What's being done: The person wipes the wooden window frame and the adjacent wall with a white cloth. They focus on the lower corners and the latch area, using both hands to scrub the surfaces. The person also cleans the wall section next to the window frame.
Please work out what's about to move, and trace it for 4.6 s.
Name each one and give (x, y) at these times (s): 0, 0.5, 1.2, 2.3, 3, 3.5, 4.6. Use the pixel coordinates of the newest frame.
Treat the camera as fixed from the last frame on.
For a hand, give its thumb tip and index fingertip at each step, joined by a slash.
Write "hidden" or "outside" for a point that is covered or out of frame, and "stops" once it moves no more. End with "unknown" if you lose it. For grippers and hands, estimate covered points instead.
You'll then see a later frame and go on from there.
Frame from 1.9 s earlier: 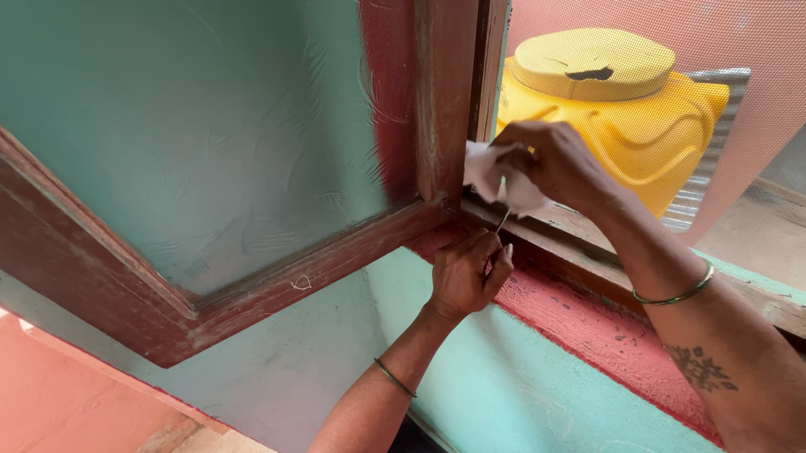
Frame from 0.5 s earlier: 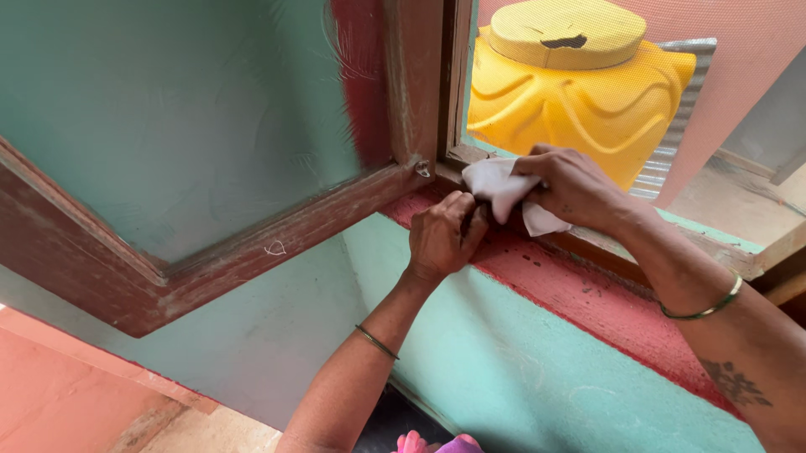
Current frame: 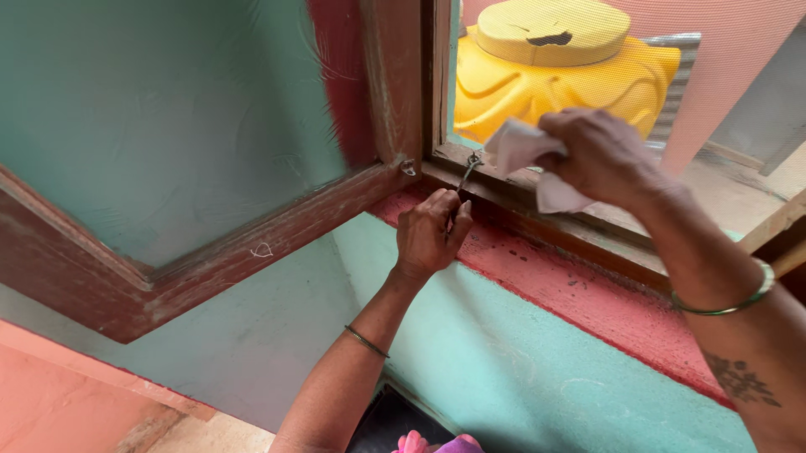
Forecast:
white cloth: (529, 154) (544, 169) (521, 196) (482, 188) (482, 172) (483, 97) (435, 133)
left hand: (466, 203)/(454, 215) (466, 202)/(455, 216) (466, 202)/(455, 213) (465, 208)/(461, 195) (465, 211)/(458, 215) stops
right hand: (545, 167)/(548, 154) (550, 173)/(555, 168) (526, 185)/(522, 174) (520, 181)/(496, 173) (508, 176)/(504, 165) (492, 99)/(507, 95) (450, 142)/(443, 120)

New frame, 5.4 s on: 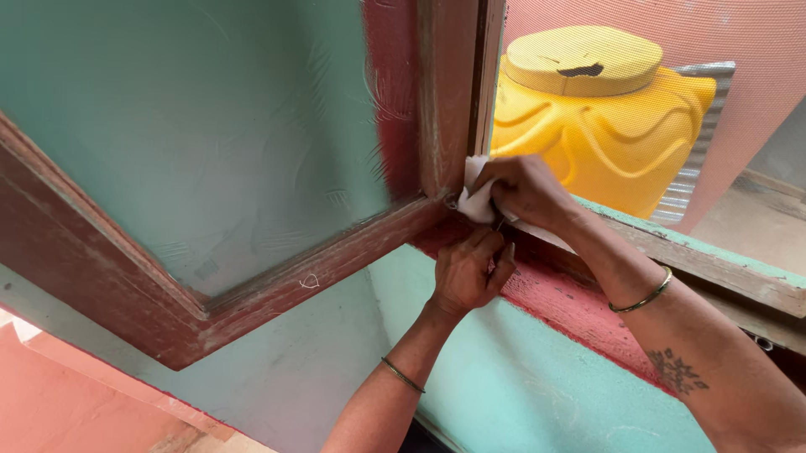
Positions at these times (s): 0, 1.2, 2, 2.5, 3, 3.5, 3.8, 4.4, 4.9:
white cloth: (477, 193) (522, 222) (530, 214) (540, 223) (546, 230) (559, 233) (573, 244) (542, 218) (527, 220)
right hand: (499, 193)/(480, 186) (570, 236)/(538, 224) (565, 236)/(547, 222) (563, 246)/(556, 223) (563, 235)/(560, 232) (584, 227)/(580, 223) (611, 234)/(598, 237) (587, 216)/(565, 210) (552, 232)/(532, 209)

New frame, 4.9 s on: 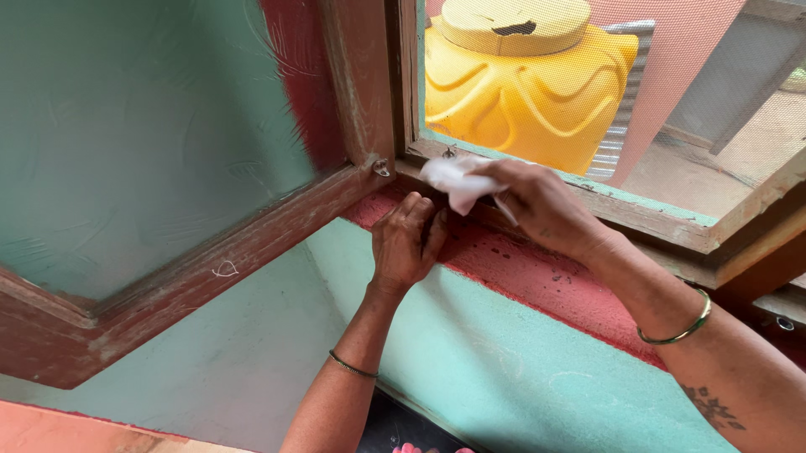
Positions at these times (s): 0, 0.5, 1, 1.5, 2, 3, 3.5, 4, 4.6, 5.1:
white cloth: (460, 181) (462, 177) (475, 121) (419, 159) (444, 161) (526, 207) (499, 215) (448, 168) (436, 173) (422, 172)
metal hook latch: (429, 185) (425, 178) (420, 171) (415, 173) (410, 174) (418, 163) (422, 164) (420, 178) hidden hidden
left hand: (439, 212)/(431, 215) (439, 211)/(429, 222) (438, 219)/(428, 228) (445, 230)/(431, 232) stops
right hand: (486, 193)/(465, 170) (492, 211)/(462, 186) (496, 120)/(492, 108) (437, 179)/(426, 165) (477, 187)/(460, 162) (529, 202)/(536, 186) (501, 217)/(509, 204) (486, 181)/(470, 164) (468, 181)/(447, 167) (459, 180)/(438, 169)

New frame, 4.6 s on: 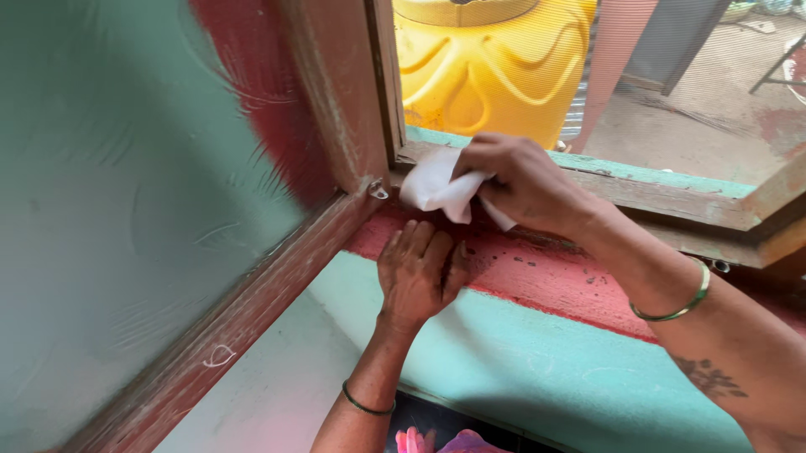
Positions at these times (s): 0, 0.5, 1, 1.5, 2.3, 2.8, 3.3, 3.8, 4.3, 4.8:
white cloth: (443, 185) (427, 186) (418, 180) (438, 167) (515, 164) (527, 171) (508, 122) (370, 63) (380, 144) (319, 235)
wood-framed frosted glass window shutter: (145, 186) (145, 186) (145, 186) (145, 186) (145, 186) (145, 186) (145, 186) outside (5, 261) (26, 276)
left hand: (461, 244)/(447, 250) (460, 244)/(445, 252) (461, 249)/(449, 252) (460, 243)/(446, 250) (458, 243)/(448, 249) (461, 242)/(449, 252) (463, 251)/(450, 244) (347, 289)/(303, 270) (316, 282)/(312, 271) outside/(96, 443)
right hand: (481, 188)/(456, 176) (470, 188)/(445, 180) (451, 207)/(428, 200) (472, 178)/(462, 169) (548, 141)/(532, 135) (554, 144)/(534, 143) (569, 94)/(524, 89) (386, 84)/(394, 46) (408, 135)/(411, 117) (319, 258)/(323, 225)

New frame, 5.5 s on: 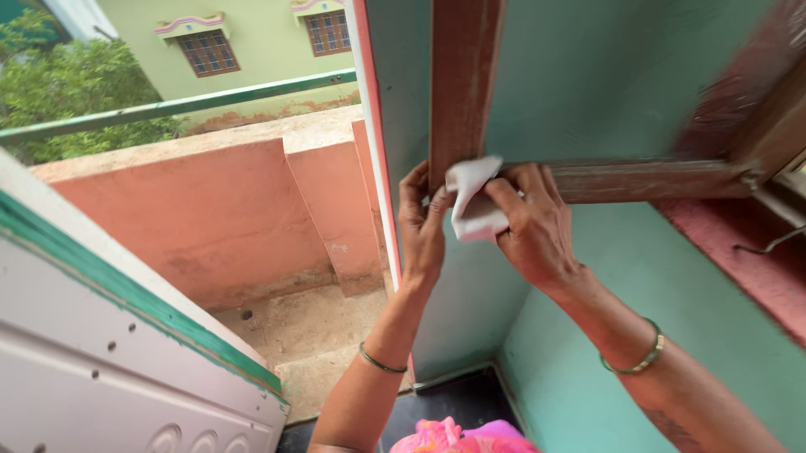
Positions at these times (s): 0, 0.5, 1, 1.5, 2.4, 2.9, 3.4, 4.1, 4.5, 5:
white cloth: (475, 198) (471, 74) (457, 125) (446, 224) (429, 186) (439, 111) (430, 166) (432, 239) (543, 173) (487, 196)
wood-framed frosted glass window shutter: (604, 78) (615, 65) (612, 67) (583, 59) (575, 74) (577, 81) (582, 83) (555, 63) (555, 63) (611, 54)
left hand: (447, 187)/(430, 161) (453, 202)/(442, 182) (457, 221)/(443, 194) (421, 236)/(416, 192) (429, 211)/(418, 175) (428, 159)/(423, 109) (432, 201)/(422, 165) (415, 255)/(423, 219) (434, 205)/(413, 150) (440, 193)/(436, 158)
right hand: (491, 215)/(483, 184) (467, 109)/(490, 85) (436, 154)/(472, 133) (454, 225)/(472, 197) (464, 221)/(471, 194) (476, 212)/(475, 194) (488, 212)/(493, 197) (460, 247)/(488, 197) (533, 186)/(575, 171) (473, 217)/(487, 196)

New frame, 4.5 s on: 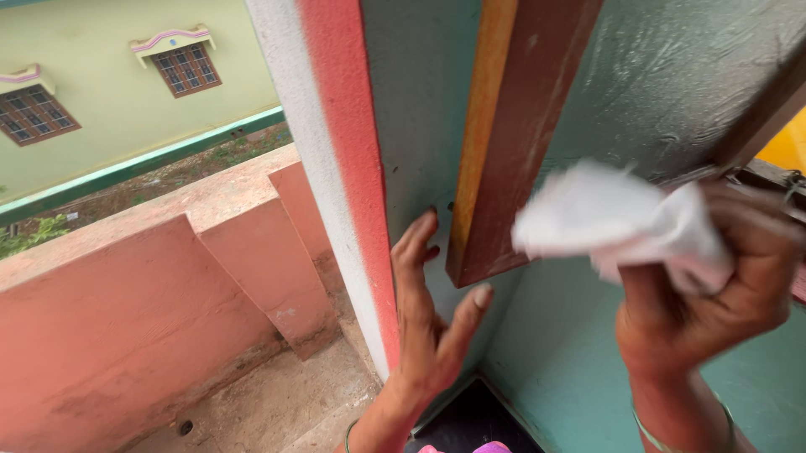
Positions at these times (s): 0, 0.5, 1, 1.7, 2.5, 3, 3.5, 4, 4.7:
white cloth: (620, 226) (519, 249) (761, 177) outside (702, 182) (561, 232) (492, 167) (478, 287) (468, 181)
wood-framed frosted glass window shutter: (617, 94) (655, 78) (626, 88) (614, 81) (614, 88) (633, 97) (638, 104) (610, 110) (635, 110)
left hand: (483, 285)/(434, 220) (466, 259)/(447, 216) (457, 257)/(436, 222) (468, 265)/(437, 233) (458, 265)/(426, 230) (456, 264)/(430, 231) (452, 270)/(432, 240) (459, 362)/(419, 261) (442, 224)/(443, 188)
right hand: (614, 245)/(660, 219) (506, 275)/(524, 252) (738, 208)/(758, 196) (798, 130)/outside (658, 217)/(697, 199) (553, 269)/(564, 247) (495, 229)/(495, 188) (521, 303)/(497, 266) (502, 288)/(520, 250)

